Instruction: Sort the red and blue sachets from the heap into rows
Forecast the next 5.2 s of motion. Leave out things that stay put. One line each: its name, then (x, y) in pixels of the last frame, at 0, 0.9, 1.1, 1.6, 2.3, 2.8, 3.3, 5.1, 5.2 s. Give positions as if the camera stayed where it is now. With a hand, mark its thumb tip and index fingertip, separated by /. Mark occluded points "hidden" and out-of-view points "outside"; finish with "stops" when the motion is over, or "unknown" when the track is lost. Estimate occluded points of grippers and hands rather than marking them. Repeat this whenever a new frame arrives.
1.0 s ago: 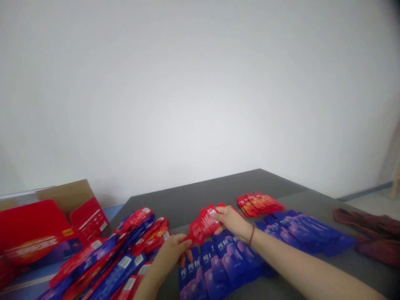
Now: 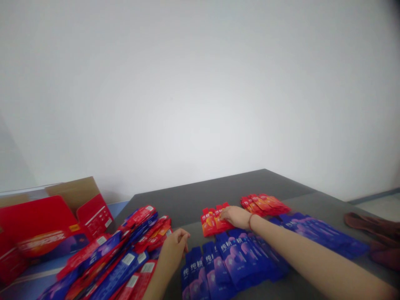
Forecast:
red sachet: (219, 220) (208, 224) (208, 220) (208, 220) (208, 220) (208, 220) (208, 220) hidden hidden
red sachet: (159, 236) (159, 236) (154, 229) (160, 233) (166, 222) (191, 241) (194, 240) (209, 221) (209, 221)
left hand: (186, 235)/(189, 240) (165, 240)/(166, 230) (159, 241)/(162, 238) (158, 240)/(160, 238) (162, 223)/(151, 212) (188, 225)/(191, 223) (185, 225)/(189, 223) (208, 230)/(212, 230) (208, 230)/(212, 231)
right hand: (226, 219)/(220, 222) (215, 223)/(207, 227) (207, 229)/(199, 233) (189, 239)/(181, 240) (182, 219)/(181, 223) (194, 242)/(192, 248) (198, 236)/(193, 243) (211, 224)/(215, 221) (212, 222)/(214, 222)

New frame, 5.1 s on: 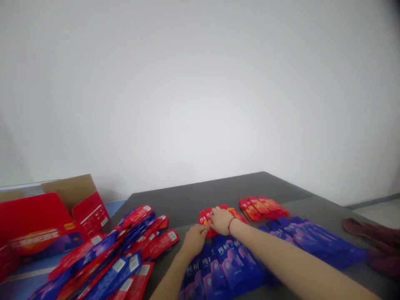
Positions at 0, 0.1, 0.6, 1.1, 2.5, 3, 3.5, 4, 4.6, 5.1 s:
red sachet: (160, 245) (160, 245) (168, 241) (183, 236) (189, 242) (222, 219) (220, 220) hidden hidden hidden
blue sachet: (129, 268) (129, 268) (129, 268) (129, 268) (129, 268) (129, 268) (129, 268) (129, 268) (144, 258) (169, 250)
left hand: (206, 232)/(209, 232) (205, 232)/(210, 233) (163, 251)/(169, 243) (177, 234)/(178, 238) (180, 229)/(181, 222) (178, 235)/(180, 227) (177, 238)/(182, 234) (127, 275)/(130, 264) (142, 267)/(141, 252) (155, 243)/(163, 234)
right hand: (209, 226)/(213, 223) (210, 224)/(212, 224) (206, 222)/(206, 224) (188, 237)/(182, 225) (199, 246)/(185, 236) (225, 216)/(219, 212) (218, 222)/(219, 216) (214, 224)/(214, 215) (186, 284)/(180, 258) (187, 262)/(183, 233)

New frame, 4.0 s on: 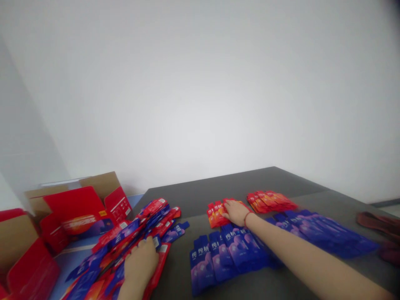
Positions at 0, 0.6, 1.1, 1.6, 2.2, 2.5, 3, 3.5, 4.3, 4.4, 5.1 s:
blue sachet: (154, 243) (162, 240) (183, 233) (209, 225) (211, 228) (203, 231) (205, 247) (208, 250) (196, 258) (196, 258) hidden
blue sachet: (139, 250) (139, 250) (139, 250) (139, 250) (139, 250) (139, 250) (139, 250) (139, 250) (129, 260) (139, 246) (209, 227)
left hand: (150, 252)/(151, 244) (161, 247)/(160, 235) (170, 227)/(177, 221) (201, 219)/(199, 227) (203, 221)/(201, 235) (200, 223)/(193, 238) (198, 232)/(200, 229) (200, 239)/(203, 236) (157, 238)/(157, 234) (158, 234)/(161, 229) (212, 228)/(210, 230)
right hand: (222, 215)/(223, 208) (197, 260)/(192, 240) (198, 243)/(194, 219) (209, 223)/(206, 230) (217, 219)/(211, 214) (206, 251)/(199, 225) (214, 258)/(206, 243) (205, 281)/(211, 248) (196, 254)/(198, 245) (199, 249)/(196, 237) (210, 234)/(207, 234)

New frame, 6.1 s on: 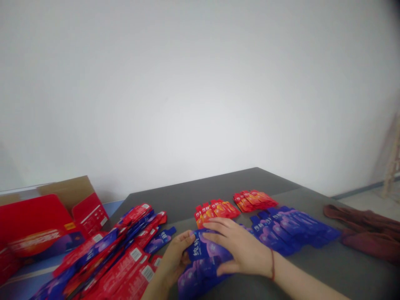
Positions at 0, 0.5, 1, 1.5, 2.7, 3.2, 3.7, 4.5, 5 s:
blue sachet: (203, 247) (202, 249) (207, 253) (200, 259) (199, 267) (193, 259) hidden hidden hidden
red sachet: (138, 284) (138, 284) (138, 284) (138, 284) (138, 284) (149, 270) (160, 257) (189, 246) (190, 232)
left hand: (198, 236)/(193, 244) (193, 232)/(193, 234) (185, 234)/(188, 233) (185, 254)/(185, 248) (196, 250)/(193, 254) (165, 225)/(166, 231) (144, 224)/(145, 220) (184, 225)/(189, 224) (189, 221)/(194, 222)
right hand: (218, 259)/(205, 234) (220, 258)/(205, 248) (217, 260)/(212, 251) (210, 285)/(205, 257) (209, 287)/(205, 254) unknown

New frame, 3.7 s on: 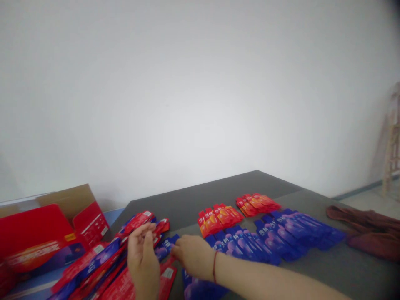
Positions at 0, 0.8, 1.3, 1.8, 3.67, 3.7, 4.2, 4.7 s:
red sachet: (166, 266) (196, 253) (196, 238) (211, 221) (210, 220) (210, 220) hidden hidden
red sachet: hidden hidden hidden hidden hidden hidden (200, 238) (202, 262)
left hand: (149, 232)/(149, 228) (190, 232)/(194, 231) (194, 227)/(199, 228) (201, 228)/(201, 229) (179, 200)/(182, 199) (178, 200)/(182, 199) (177, 219)/(172, 214) (192, 232)/(196, 242)
right hand: (177, 262)/(176, 262) (195, 255)/(192, 252) (201, 270)/(188, 251) (216, 217)/(212, 214) unknown

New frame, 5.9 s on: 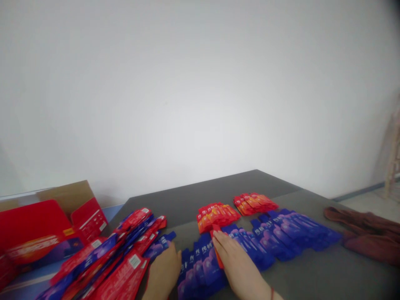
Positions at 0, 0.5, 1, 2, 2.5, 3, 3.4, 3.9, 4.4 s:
red sachet: (217, 246) (214, 259) (201, 221) (196, 221) (201, 222) (201, 223) (200, 222) (196, 223) (196, 223)
left hand: (177, 252)/(176, 252) (181, 252)/(181, 254) (181, 248)/(180, 249) (196, 214)/(194, 214) (198, 219)/(193, 216) (202, 226)/(200, 222) (202, 232)/(202, 219) (180, 232)/(183, 234) (136, 268)/(138, 271)
right hand: (226, 257)/(211, 240) (220, 285)/(204, 262) (207, 221)/(198, 211) unknown

